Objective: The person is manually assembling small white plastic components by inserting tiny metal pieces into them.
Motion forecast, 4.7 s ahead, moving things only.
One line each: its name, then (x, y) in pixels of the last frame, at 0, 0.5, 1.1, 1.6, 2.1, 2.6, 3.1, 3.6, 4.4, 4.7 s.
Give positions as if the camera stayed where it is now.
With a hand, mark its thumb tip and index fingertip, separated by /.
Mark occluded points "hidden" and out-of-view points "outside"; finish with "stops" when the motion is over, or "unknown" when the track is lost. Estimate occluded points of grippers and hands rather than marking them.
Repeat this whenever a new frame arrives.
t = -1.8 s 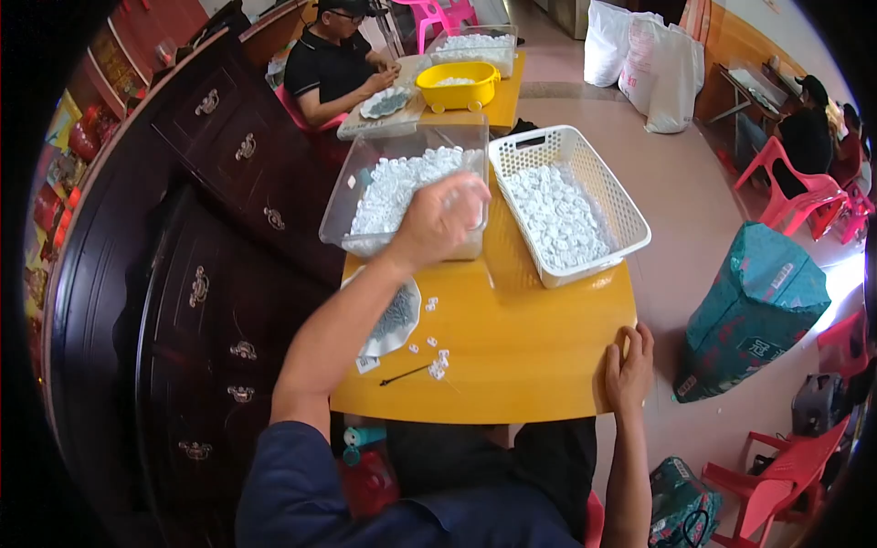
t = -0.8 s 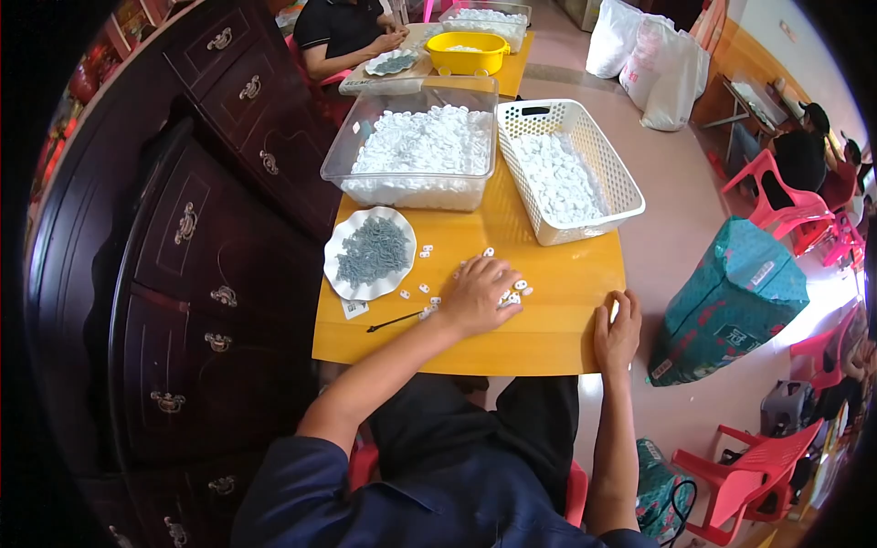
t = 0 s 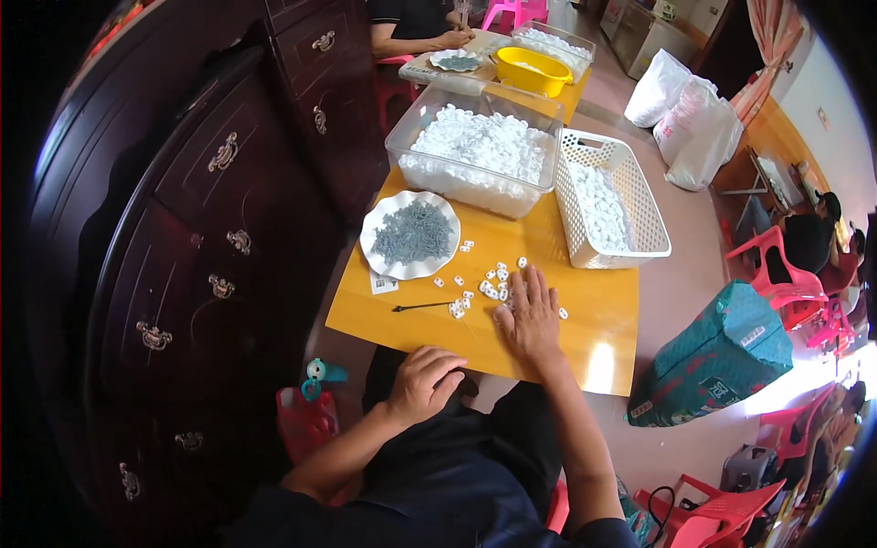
handful of white plastic pieces: (504, 286) (505, 287) (497, 289) (499, 294) (512, 301) (515, 298) (515, 300) (518, 307) stops
pinch of tiny metal springs: hidden hidden hidden hidden (403, 233) (401, 231) (416, 228) (506, 292) (512, 312) (512, 312)
left hand: (460, 375)/(463, 364) (475, 405)/(479, 391) (472, 390)/(474, 374) (403, 245)/(398, 224) (403, 231)/(405, 226) (401, 227)/(402, 223) (419, 227)/(421, 220) (501, 288)/(504, 282) (441, 230)/(447, 228) (411, 217)/(419, 215)
right hand: (497, 309)/(520, 273) (485, 305)/(520, 268) (493, 311)/(517, 273) (501, 313)/(535, 278) (499, 332)/(526, 300) (470, 331)/(490, 298) (502, 327)/(519, 303) (569, 318)/(570, 307) stops

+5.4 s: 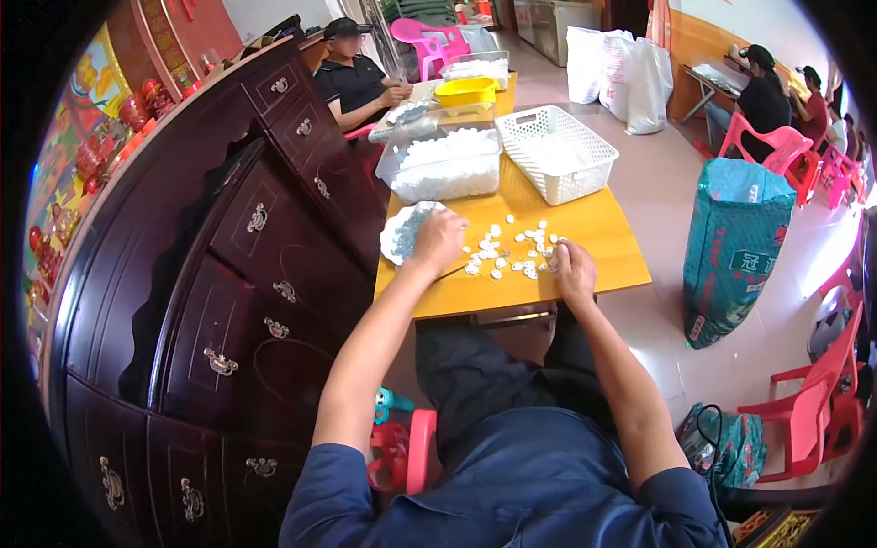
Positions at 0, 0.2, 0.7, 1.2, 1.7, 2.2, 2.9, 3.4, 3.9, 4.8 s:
left hand: (460, 231)/(465, 230) (491, 252)/(498, 252) (502, 258)/(507, 257) (510, 259)/(512, 259) (503, 263)/(507, 260) (511, 268)/(509, 267) (523, 287)/(521, 283) (524, 299)/(525, 293) (520, 296)/(521, 291) (518, 300)/(518, 290)
right hand: (562, 247)/(561, 244) (559, 248)/(558, 245) (559, 249)/(558, 247) (560, 250)/(559, 247) (558, 259)/(559, 252) (559, 266)/(559, 257) (565, 274)/(566, 265) (561, 280)/(561, 272) (560, 284)/(562, 280) (560, 281)/(566, 277)

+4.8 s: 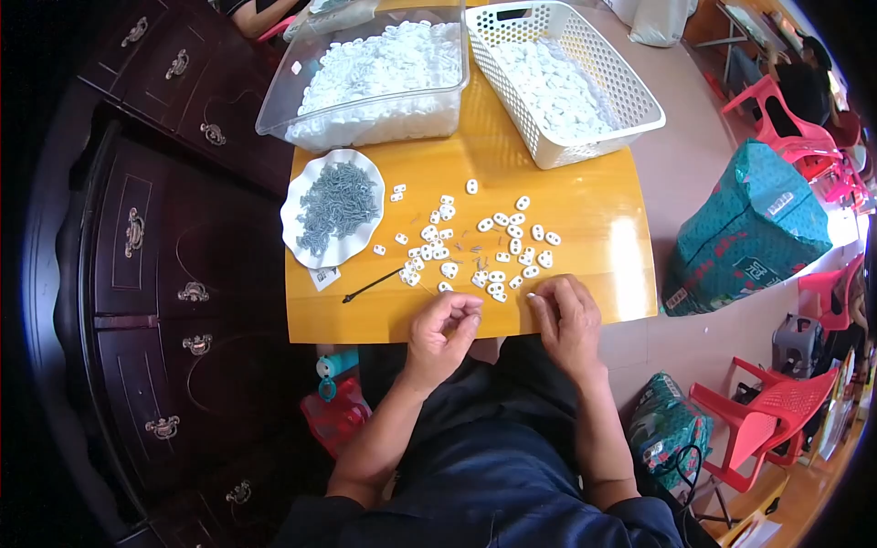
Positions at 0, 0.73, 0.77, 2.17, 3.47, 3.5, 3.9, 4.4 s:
small white plastic insert: (530, 296) (520, 333) (524, 332) (531, 324) (530, 325) (530, 325) (529, 326) (554, 315)
left hand: (476, 317)/(476, 305) (510, 336)/(513, 330) (511, 336)/(514, 330) (517, 321)/(518, 294) (519, 321)/(521, 294) (520, 322)/(522, 294) (525, 325)/(530, 298) (513, 297)/(524, 273)
right hand: (537, 297)/(547, 295) (528, 331)/(531, 331) (528, 331)/(532, 331) (535, 324)/(531, 323) (534, 325)/(533, 323) (534, 325)/(533, 324) (535, 327)/(534, 326) (556, 316)/(555, 312)

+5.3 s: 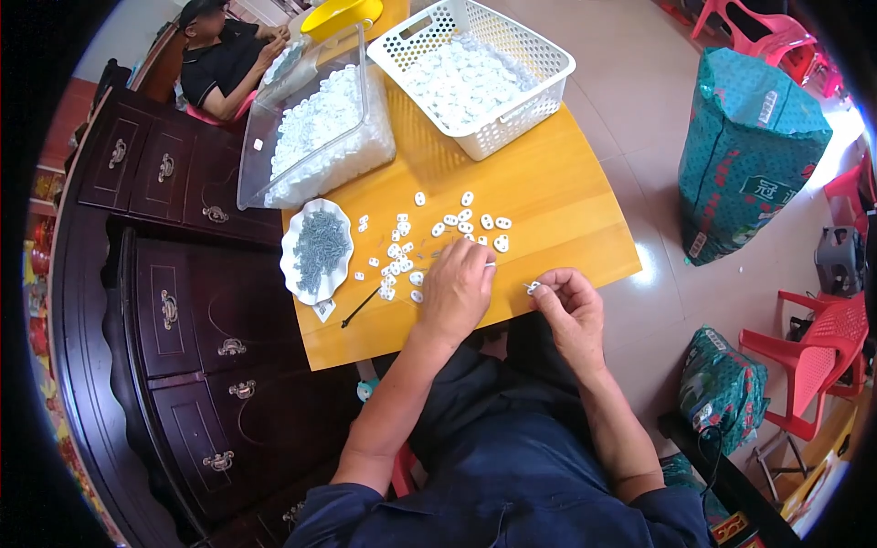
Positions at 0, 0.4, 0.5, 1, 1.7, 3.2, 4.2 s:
small white plastic insert: (533, 288) (533, 288) (531, 288) (527, 294) (520, 298) (522, 302) (546, 247)
white oval two-hole plastic shell: (489, 264) (492, 277) (497, 284) (506, 289) (516, 296) (522, 302) (546, 247)
left hand: (491, 266)/(486, 260) (494, 283)/(492, 267) (500, 292)/(499, 272) (507, 300)/(506, 277) (513, 304)/(516, 284) (527, 305)/(526, 286) (512, 263)/(507, 235)
right hand: (539, 287)/(539, 284) (538, 289)/(538, 285) (537, 288)/(537, 285) (532, 295)/(531, 290) (530, 298)/(527, 292) (533, 293)/(522, 302) (570, 274)/(566, 261)

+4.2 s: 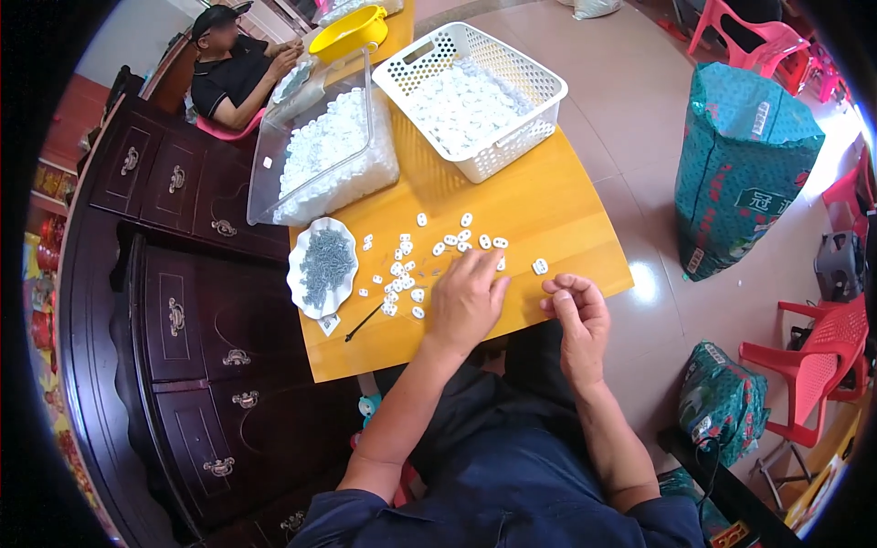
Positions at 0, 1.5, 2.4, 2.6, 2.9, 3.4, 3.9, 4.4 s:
small white plastic insert: hidden (550, 292) (546, 295) (549, 293) (550, 294) (546, 297) (517, 326) (511, 329)
left hand: (508, 281)/(503, 255) (513, 304)/(516, 291) (433, 309)/(434, 299) (443, 300)/(443, 290) (451, 300)/(450, 293) (451, 296)/(447, 298) (494, 330)/(488, 327) (504, 338)/(498, 333)
right hand: (563, 291)/(560, 278) (556, 296)/(557, 287) (545, 302)/(545, 287) (549, 298)/(547, 288) (551, 295)/(547, 289) (547, 299)/(542, 293) (520, 321)/(515, 322) (514, 326)/(511, 336)

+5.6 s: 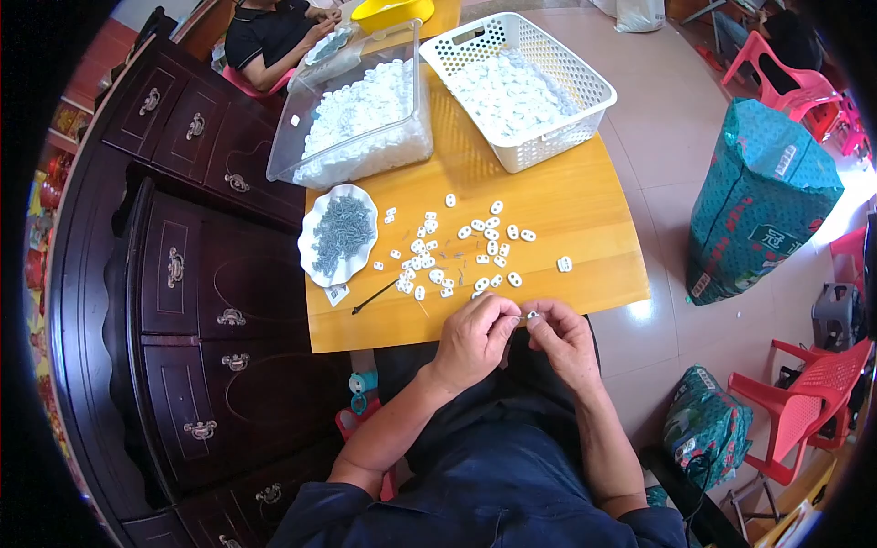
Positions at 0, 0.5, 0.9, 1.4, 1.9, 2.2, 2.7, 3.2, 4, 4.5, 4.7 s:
left hand: (514, 316)/(512, 312) (521, 321)/(520, 319) (530, 316)/(531, 318) (522, 311)/(522, 310) (520, 308)/(518, 305) (520, 309)/(518, 306) (521, 311)/(518, 307) (524, 310)/(520, 308) (528, 312)/(524, 309) (524, 311)/(521, 308) (518, 308)/(522, 296)
right hand: (531, 319)/(524, 310) (539, 311)/(529, 309) (551, 302)/(541, 306) (544, 306)/(538, 307) stops

